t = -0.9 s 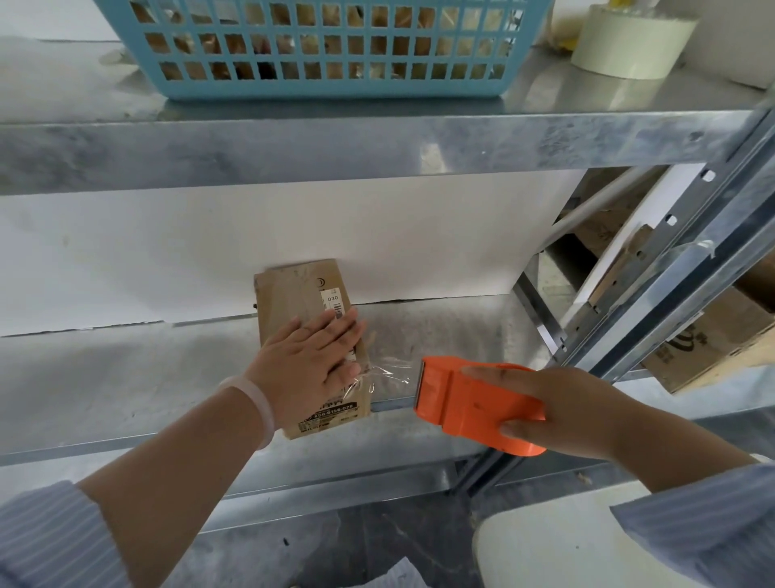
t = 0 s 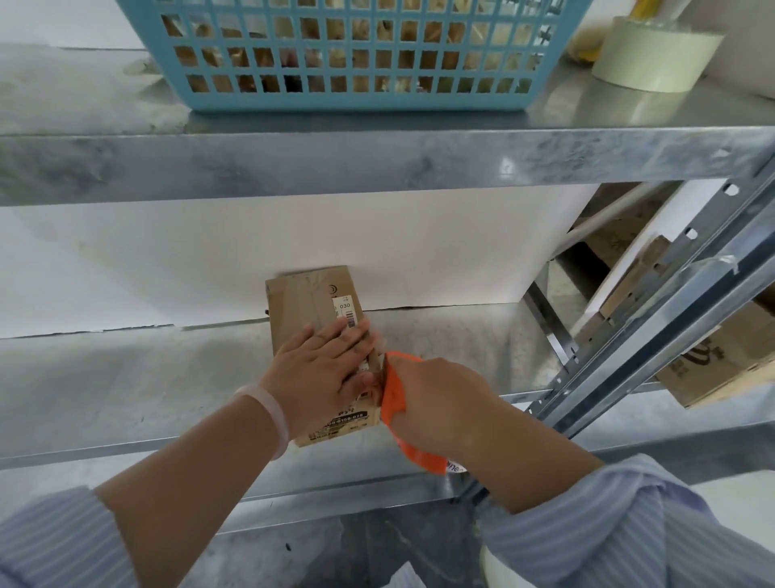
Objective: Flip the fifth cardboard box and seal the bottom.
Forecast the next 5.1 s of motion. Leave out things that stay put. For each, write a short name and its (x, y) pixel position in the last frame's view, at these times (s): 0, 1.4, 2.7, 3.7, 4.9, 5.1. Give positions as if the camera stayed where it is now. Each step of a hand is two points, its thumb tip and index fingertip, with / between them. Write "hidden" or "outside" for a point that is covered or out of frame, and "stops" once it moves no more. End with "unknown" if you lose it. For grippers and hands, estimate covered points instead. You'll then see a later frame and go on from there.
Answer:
orange tape dispenser: (414, 415) (484, 325) (460, 343) stops
left hand: (366, 373)/(380, 322) (361, 370)/(363, 343) (364, 376)/(368, 330) (298, 396)/(296, 345) (290, 370)/(281, 342) (278, 388)/(281, 356)
right hand: (390, 398)/(391, 384) (488, 361)/(448, 318) (369, 378)/(374, 391) (356, 388)/(340, 355) (341, 364)/(346, 337) (361, 362)/(360, 338)

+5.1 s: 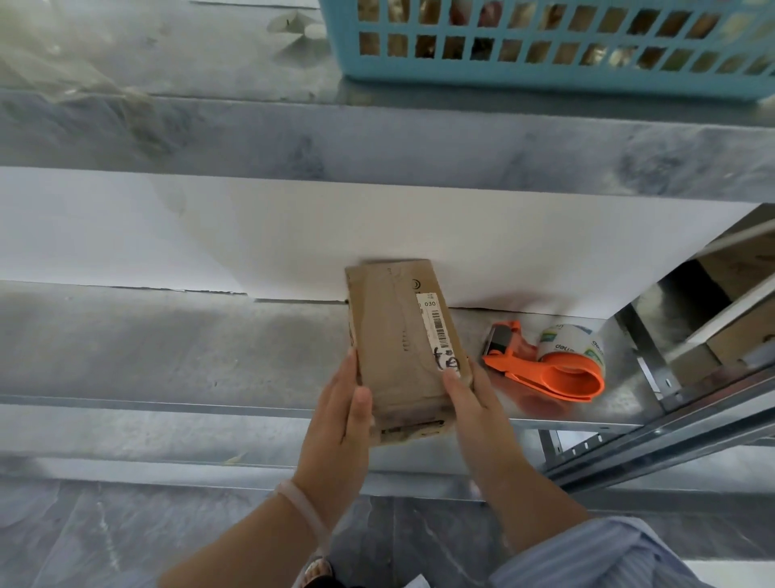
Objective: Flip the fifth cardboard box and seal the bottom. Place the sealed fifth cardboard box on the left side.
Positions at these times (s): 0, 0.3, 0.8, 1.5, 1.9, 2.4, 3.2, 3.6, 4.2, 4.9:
small cardboard box with barcode label and black logo: (406, 350) (421, 357) (394, 381) (399, 362) (400, 362) (397, 373) outside outside outside outside
left hand: (363, 385)/(361, 348) (339, 362)/(339, 328) (352, 321)/(335, 285) (361, 321)/(352, 289) (355, 327)/(346, 289) (360, 366)/(339, 308) outside outside outside outside
right hand: (445, 368)/(445, 340) (495, 348)/(491, 347) (445, 336)/(460, 305) (440, 327)/(441, 288) (456, 323)/(459, 287) (450, 365)/(464, 312) outside outside outside outside

